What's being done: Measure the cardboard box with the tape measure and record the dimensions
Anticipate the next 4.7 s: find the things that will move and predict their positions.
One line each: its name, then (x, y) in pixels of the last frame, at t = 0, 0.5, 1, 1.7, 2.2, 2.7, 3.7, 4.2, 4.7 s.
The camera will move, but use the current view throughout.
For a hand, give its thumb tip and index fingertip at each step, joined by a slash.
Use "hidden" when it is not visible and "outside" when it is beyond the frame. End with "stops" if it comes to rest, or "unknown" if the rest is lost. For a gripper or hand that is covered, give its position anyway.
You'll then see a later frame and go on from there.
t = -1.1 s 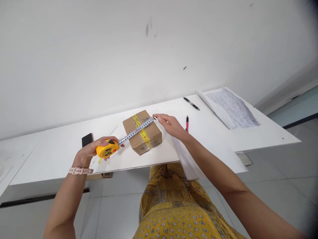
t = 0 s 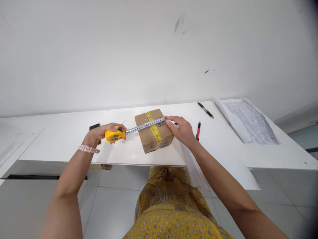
yellow tape measure: (115, 135) (132, 158) (144, 165) (162, 177) (161, 173) (146, 178) (176, 150) (160, 129) (157, 130)
cardboard box with yellow tape: (155, 131) (157, 132) (162, 128) (160, 128) (160, 128) (148, 124) (134, 114) stops
red and black pen: (198, 131) (198, 131) (198, 131) (198, 131) (198, 131) (198, 131) (198, 131) (202, 119) (201, 125)
left hand: (118, 132)/(125, 132) (131, 156)/(136, 145) unknown
right hand: (168, 121)/(164, 118) (168, 140)/(165, 128) (172, 114)/(169, 103) (172, 112)/(161, 110) (172, 111)/(162, 110) (154, 141)/(146, 139) (221, 147)/(218, 139) (193, 123)/(197, 121) (202, 126)/(197, 122)

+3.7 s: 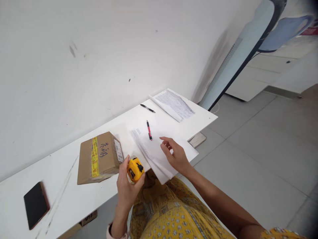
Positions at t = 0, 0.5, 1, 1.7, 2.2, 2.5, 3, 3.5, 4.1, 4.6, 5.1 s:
yellow tape measure: (135, 169) (118, 152) stops
red and black pen: (149, 130) (148, 124) (150, 129) (148, 131) (148, 129) (148, 130) (146, 130) (146, 130) (145, 129) stops
left hand: (142, 173)/(129, 157) (123, 152)/(117, 144) (153, 153)/(147, 141) (156, 166)/(146, 142) (153, 156)/(147, 143) stops
right hand: (163, 146)/(159, 139) (142, 132)/(146, 127) (150, 130)/(147, 128) (137, 130)/(139, 132) (141, 133)/(146, 134) stops

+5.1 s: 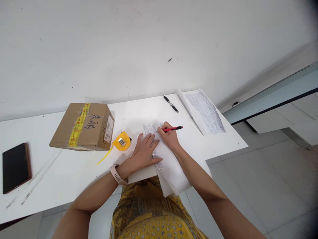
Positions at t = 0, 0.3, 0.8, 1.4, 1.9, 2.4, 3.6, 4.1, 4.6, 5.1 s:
yellow tape measure: (122, 141) (122, 141) (122, 141) (123, 142) (126, 177) (75, 203) (70, 229) (40, 236) (42, 235) (43, 201)
cardboard box with yellow tape: (84, 127) (84, 127) (84, 127) (84, 127) (84, 127) (84, 127) (84, 127) (84, 127) (84, 127) (89, 149)
red and black pen: (171, 129) (172, 129) (175, 129) (173, 145) stops
left hand: (162, 159)/(159, 141) (162, 159)/(159, 141) (162, 159)/(159, 141) (130, 152)/(122, 138) (125, 202)/(121, 157) (64, 220)/(79, 181) (46, 234)/(78, 204) outside/(60, 208) outside/(52, 211) (15, 218)/(44, 185)
right hand: (159, 129)/(164, 132) (159, 128)/(165, 132) (161, 126)/(166, 130) (180, 137)/(173, 129) (147, 165)/(135, 167) (99, 107)/(105, 114) (97, 118)/(97, 122) (92, 120)/(91, 122) (93, 116)/(92, 114) (111, 130)/(107, 121)

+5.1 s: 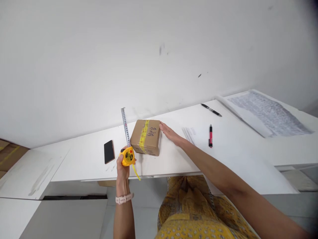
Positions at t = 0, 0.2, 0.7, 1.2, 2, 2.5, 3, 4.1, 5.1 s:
yellow tape measure: (128, 157) (142, 172) (130, 165) (125, 162) (129, 165) (142, 176) (146, 177) (179, 193) (175, 195)
cardboard box with yellow tape: (146, 137) (164, 141) (165, 142) (165, 142) (165, 142) (163, 143) (165, 142) (148, 134) (148, 134)
left hand: (123, 154)/(128, 148) (134, 165)/(141, 158) (128, 162)/(140, 157) (123, 158)/(135, 156) (125, 162)/(136, 156) (134, 174)/(143, 163) (143, 181)/(148, 159) (180, 195)/(178, 177) (181, 198)/(171, 178)
right hand: (159, 123)/(156, 120) (160, 121)/(157, 120) (180, 112)/(173, 117) (174, 123)/(168, 125) (170, 129)/(168, 126) (183, 147)/(177, 135) (171, 123)/(167, 123) (171, 121)/(160, 122) (197, 126)/(185, 120)

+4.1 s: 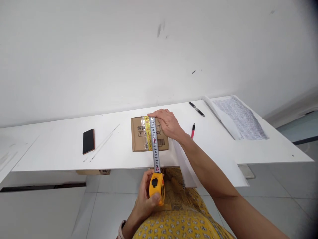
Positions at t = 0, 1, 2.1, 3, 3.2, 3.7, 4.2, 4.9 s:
yellow tape measure: (157, 189) (152, 189) (165, 128) (160, 132) stops
red and black pen: (193, 132) (193, 132) (196, 128) (193, 127) stops
left hand: (157, 193)/(157, 173) (158, 194)/(151, 173) (172, 133)/(173, 123) (183, 165)/(183, 135) stops
right hand: (159, 117)/(148, 116) (183, 126)/(173, 118) (198, 123)/(192, 120) (181, 125)/(184, 127) (182, 125)/(188, 130) stops

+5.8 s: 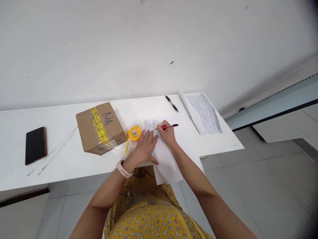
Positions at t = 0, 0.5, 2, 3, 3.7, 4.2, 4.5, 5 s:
yellow tape measure: (134, 133) (134, 133) (144, 146) (114, 216) (126, 208) (119, 213) (87, 205) outside
red and black pen: (168, 126) (169, 126) (173, 138) (169, 137) stops
left hand: (158, 165)/(158, 135) (157, 165)/(157, 136) (149, 151)/(140, 130) (101, 228)/(120, 176) (120, 212)/(129, 178) (113, 219)/(124, 183) (89, 215)/(88, 180) outside/(100, 214)
right hand: (158, 125)/(164, 129) (159, 125)/(164, 129) (174, 142)/(168, 138) (81, 102)/(94, 107) (89, 112)/(97, 116) (87, 109)/(98, 113) (121, 104)/(118, 111) (127, 116)/(124, 124)

